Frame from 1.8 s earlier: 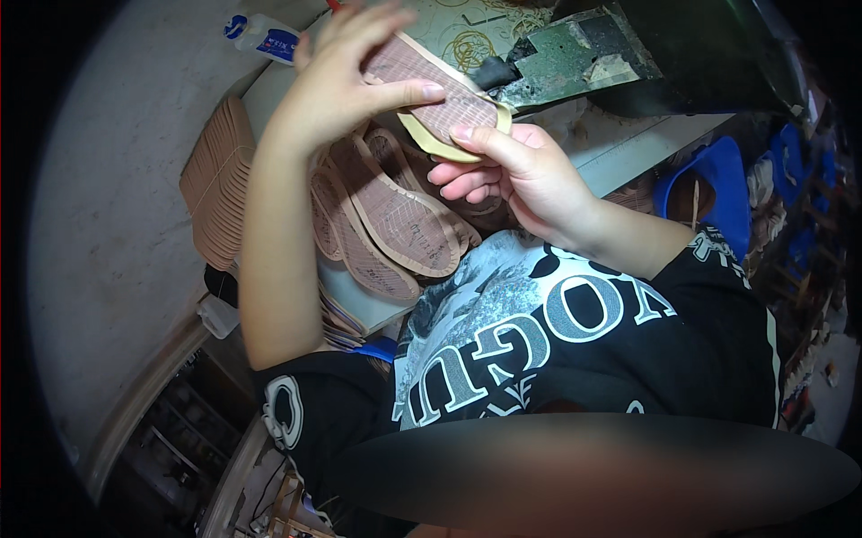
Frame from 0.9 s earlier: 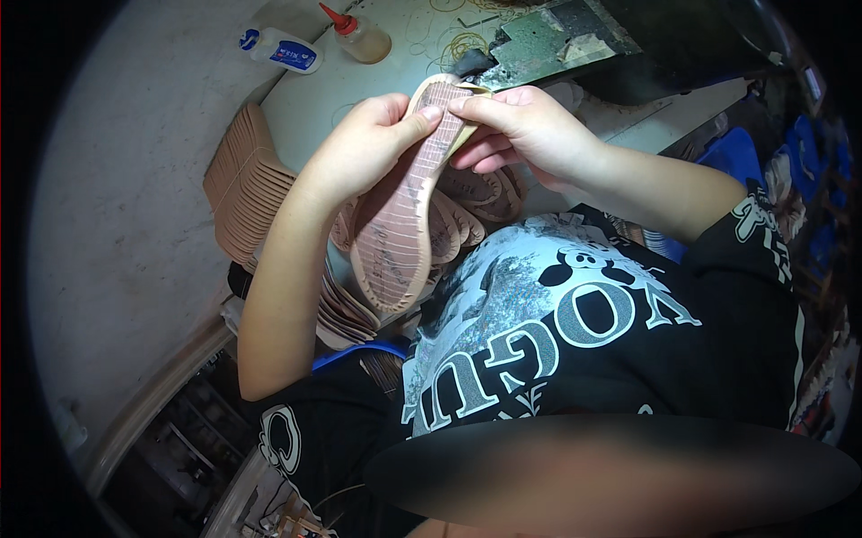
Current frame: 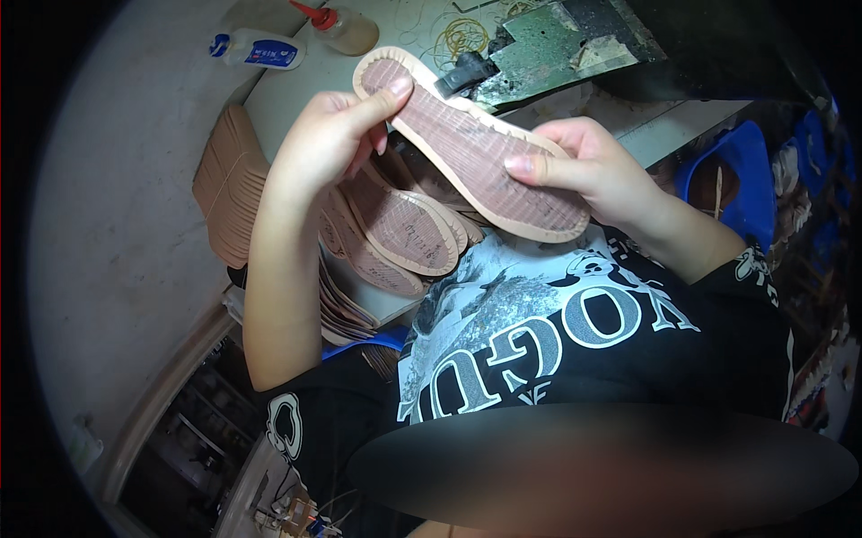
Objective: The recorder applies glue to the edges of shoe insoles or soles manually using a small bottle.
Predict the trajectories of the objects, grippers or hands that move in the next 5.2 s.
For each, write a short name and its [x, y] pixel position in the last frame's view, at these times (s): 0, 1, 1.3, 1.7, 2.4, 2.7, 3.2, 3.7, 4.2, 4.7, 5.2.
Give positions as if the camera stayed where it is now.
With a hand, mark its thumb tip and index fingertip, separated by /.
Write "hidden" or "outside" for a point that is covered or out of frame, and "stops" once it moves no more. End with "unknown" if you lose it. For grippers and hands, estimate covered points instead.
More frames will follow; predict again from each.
pink insole with beige edging: [471, 151] [348, 174] [364, 176] [372, 183] [351, 157] [410, 159] [419, 116] [363, 216] stops
pink insole with yellowish edging: hidden hidden hidden hidden hidden hidden hidden [317, 287] [312, 292] [296, 290] [411, 165]
left hand: [409, 83]/[379, 144] [374, 174]/[365, 157] [393, 185]/[380, 164] [388, 183]/[373, 164] [368, 150]/[360, 153] [364, 109]/[368, 103] [371, 62]/[366, 86] [299, 285]/[303, 293] [310, 283]/[291, 297] [299, 281]/[276, 290] [403, 175]/[395, 152]
right hand: [509, 168]/[498, 175] [427, 179]/[441, 162] [451, 176]/[460, 163] [435, 174]/[436, 161] [463, 198]/[456, 185] [471, 189]/[458, 184] [466, 147]/[452, 158] [418, 245]/[453, 221] [486, 242]/[513, 225] [483, 224]/[496, 218] [436, 204]/[408, 195]

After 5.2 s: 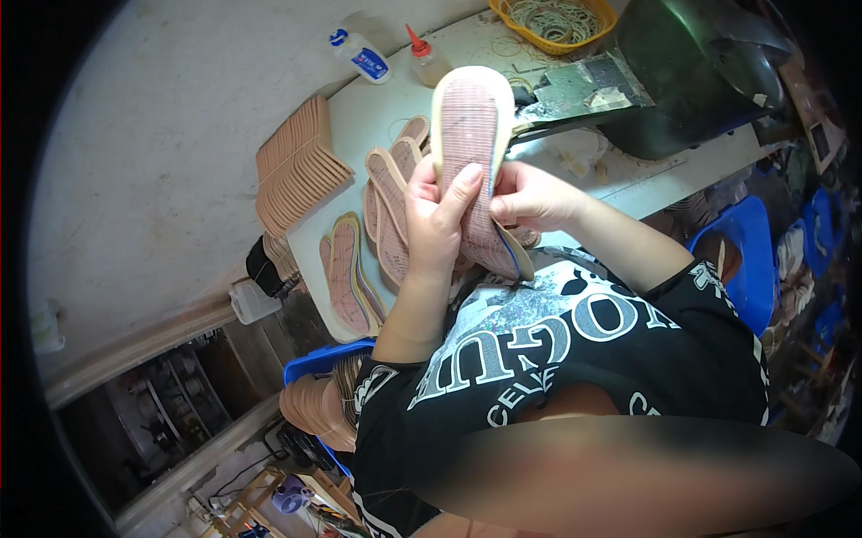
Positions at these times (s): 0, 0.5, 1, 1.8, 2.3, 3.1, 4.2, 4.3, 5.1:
pink insole with yellowish edging: [474, 168] [470, 160] [487, 150] [457, 128] [436, 127] [430, 172] [501, 158] [499, 155] [460, 114]
left hand: [468, 171]/[464, 156] [486, 141]/[455, 115] [469, 90]/[454, 97] [470, 138]/[461, 111] [473, 125]/[453, 123] [462, 127]/[451, 137] [468, 125]/[458, 146] [466, 123]/[457, 144] [481, 130]/[469, 114]
right hand: [487, 200]/[463, 196] [495, 205]/[490, 209] [528, 188]/[510, 190] [492, 148]/[474, 170] [499, 139]/[472, 157] [495, 123]/[473, 144] [538, 228]/[532, 241] [538, 229]/[534, 245] [501, 134]/[484, 165]

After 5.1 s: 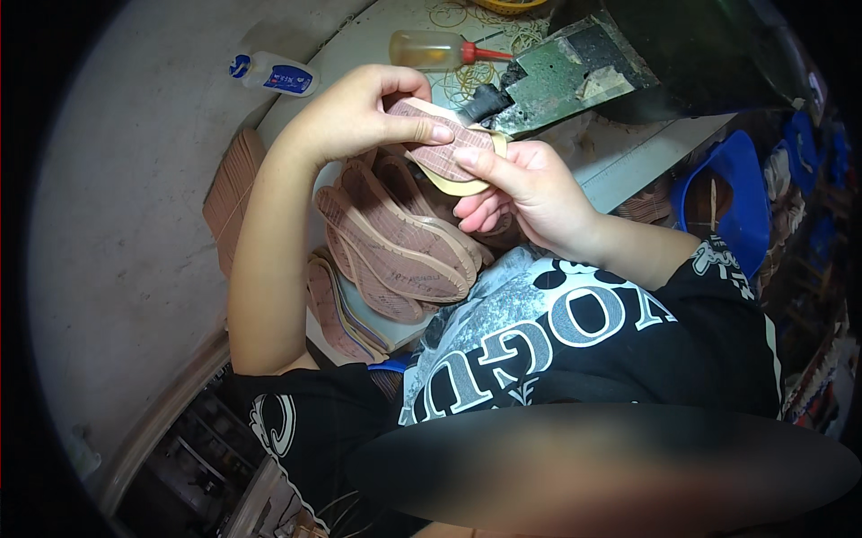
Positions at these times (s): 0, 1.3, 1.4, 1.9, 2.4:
pink insole with yellowish edging: [411, 128] [445, 248] [453, 243] [484, 228] [491, 173]
left hand: [441, 142]/[422, 119] [457, 152]/[458, 180] [456, 144]/[461, 169] [443, 132]/[445, 174] [427, 93]/[412, 148]
right hand: [470, 150]/[455, 187] [475, 149]/[465, 176] [478, 147]/[467, 175] [483, 182]/[463, 187] [530, 179]/[512, 195]

